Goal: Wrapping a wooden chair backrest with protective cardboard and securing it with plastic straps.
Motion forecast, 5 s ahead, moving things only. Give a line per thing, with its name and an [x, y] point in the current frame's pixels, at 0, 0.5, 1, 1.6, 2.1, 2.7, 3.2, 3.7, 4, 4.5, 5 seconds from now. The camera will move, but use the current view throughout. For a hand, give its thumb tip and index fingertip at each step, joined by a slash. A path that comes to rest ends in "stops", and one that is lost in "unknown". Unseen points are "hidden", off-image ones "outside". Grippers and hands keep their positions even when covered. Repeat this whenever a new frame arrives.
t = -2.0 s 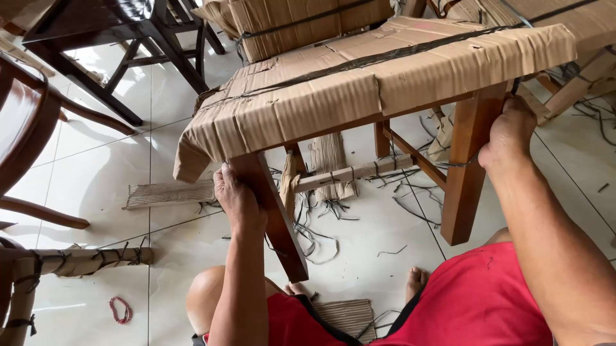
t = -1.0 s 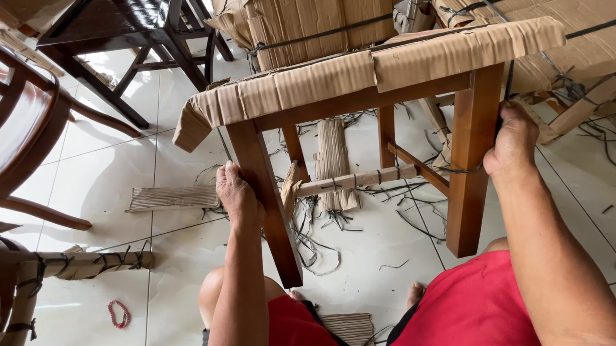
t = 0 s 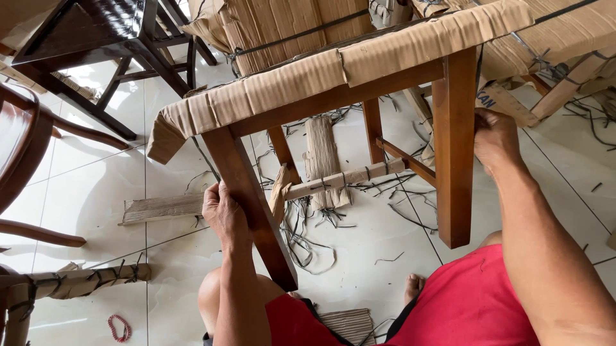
brown wooden chair with wrapped backrest: [327, 100] [328, 99] [329, 100] [332, 99] [343, 108] stops
large creased cardboard sheet: [332, 65] [332, 65] [334, 66] [338, 65] [346, 77] stops
long black plastic strap: [332, 47] [333, 46] [334, 46] [431, 139] [406, 119] [375, 133] [374, 138] [367, 141] [361, 144] [372, 149] [378, 143]
left hand: [223, 181]/[231, 182] [213, 182]/[220, 183] [328, 182]/[328, 158] [416, 150]/[422, 150] [373, 160]/[381, 163] [280, 184]/[287, 180] [221, 177]/[228, 177] [303, 197]/[299, 185] [294, 196]/[295, 197] [270, 194]/[276, 198] [244, 175]/[258, 182]
right hand: [465, 126]/[460, 116] [461, 126]/[456, 121] [460, 127]/[456, 126] [465, 127]/[459, 126] [409, 151]/[398, 151] [347, 154]/[342, 156] [339, 161]/[333, 159] [326, 167]/[320, 166] [329, 181]/[333, 178] [317, 184]/[319, 185] [311, 177]/[317, 180]

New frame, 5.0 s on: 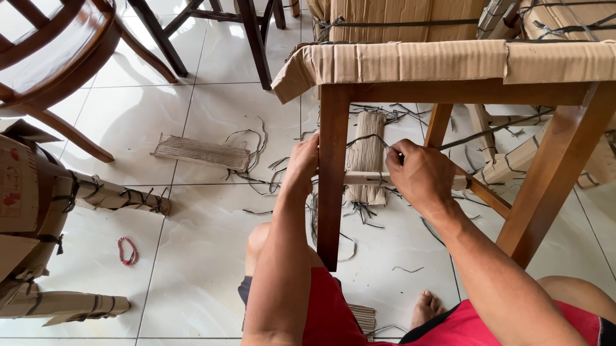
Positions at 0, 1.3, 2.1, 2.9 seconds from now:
long black plastic strap: [481, 134] [401, 112] [465, 38] [454, 98]
left hand: [323, 131]/[330, 143] [309, 114]/[318, 133] [303, 114]/[303, 105] [330, 105]/[293, 86]
right hand: [395, 150]/[396, 156] [426, 150]/[423, 127] [582, 147]/[604, 127] [614, 117]/[579, 120]

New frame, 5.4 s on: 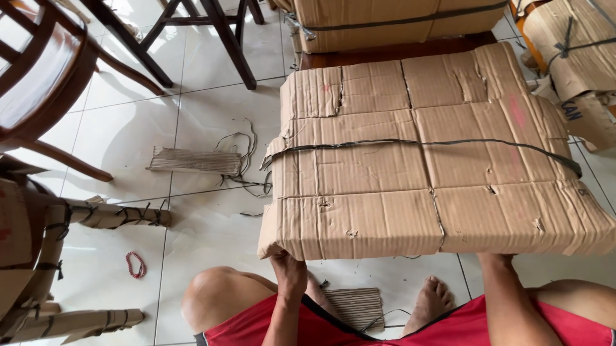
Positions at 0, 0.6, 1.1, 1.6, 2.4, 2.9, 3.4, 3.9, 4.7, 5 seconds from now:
long black plastic strap: [422, 143] [419, 157] [419, 158] [519, 174] [417, 190] [420, 187] [433, 182] [426, 185] stops
left hand: [300, 242]/[306, 245] [293, 246]/[299, 246] [263, 235]/[261, 231] [238, 206]/[238, 208] [281, 185]/[285, 184] [284, 192]/[295, 175] [273, 185]/[283, 195] [278, 186]/[283, 201] [263, 187]/[274, 199] [268, 178]/[276, 201]

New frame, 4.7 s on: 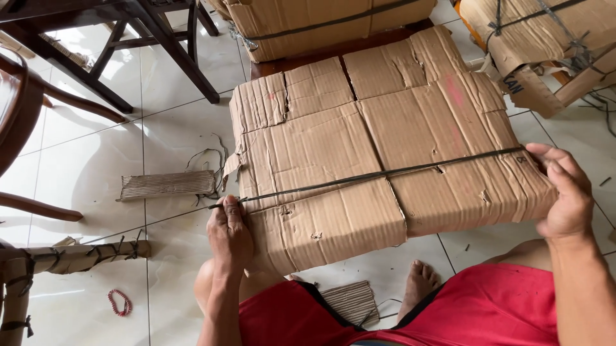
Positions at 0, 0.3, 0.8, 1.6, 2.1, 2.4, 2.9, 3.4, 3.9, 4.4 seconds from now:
brown wooden chair with wrapped backrest: [356, 100] [356, 100] [356, 100] [354, 106] [354, 118] [354, 106] stops
large creased cardboard sheet: [378, 152] [376, 151] [377, 155] [371, 152] [367, 169] [369, 163] [370, 158] [371, 159] [370, 159] [376, 159]
long black plastic strap: [383, 174] [382, 171] [382, 169] [380, 170] [374, 178] [373, 180] [378, 169] [374, 163] [372, 161] [374, 169]
left hand: [227, 199]/[242, 209] [231, 190]/[243, 211] [234, 179]/[244, 198] [230, 177]/[242, 199] [223, 176]/[236, 196] [218, 184]/[234, 203] [223, 172]/[235, 193] [224, 163]/[234, 186] [222, 157]/[235, 178] [224, 163]/[236, 189]
right hand: [549, 170]/[532, 147] [548, 184]/[535, 166] [545, 183]/[541, 166] [264, 257]/[243, 236] [253, 257]/[235, 242] [296, 263]/[287, 228] [365, 258]/[381, 207] [511, 185]/[519, 163] [513, 181]/[519, 164] [412, 201]/[413, 174]

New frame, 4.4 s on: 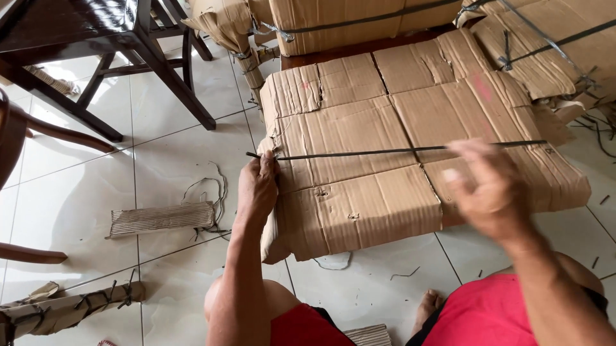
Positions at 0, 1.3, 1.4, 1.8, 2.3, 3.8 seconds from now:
long black plastic strap: [412, 150] [407, 165] [406, 165] [408, 163] [405, 168] [401, 170]
left hand: [266, 151]/[276, 177] [264, 153]/[259, 148] [266, 153]/[260, 146] [267, 157]/[259, 146] [289, 194]/[275, 192] [290, 183]/[288, 197]
right hand: [454, 172]/[455, 147] [312, 153]/[308, 158] [299, 163]/[296, 165] [287, 179]/[282, 183] [270, 163]/[273, 181] [258, 177]/[261, 175]

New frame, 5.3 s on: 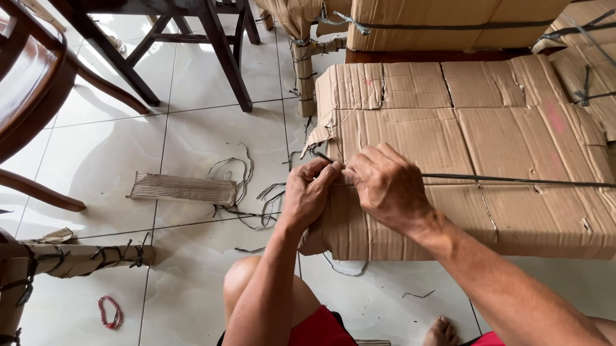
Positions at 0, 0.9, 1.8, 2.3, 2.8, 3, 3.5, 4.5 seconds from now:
long black plastic strap: [475, 178] [477, 174] [471, 171] [473, 179] [475, 178] [472, 182] [470, 177] [455, 168]
left hand: [336, 166]/[341, 178] [344, 174]/[342, 177] [337, 176]/[340, 174] [335, 176]/[339, 175] [331, 171]/[333, 176] [330, 175]/[332, 178] [312, 155]/[318, 163] [316, 157]/[317, 164]
right hand: [345, 169]/[356, 173] [361, 174]/[371, 180] [359, 169]/[354, 159] [349, 165]/[346, 167] [330, 166]/[337, 171] [339, 167]/[343, 178] [333, 159]/[338, 179] [329, 162]/[341, 180]

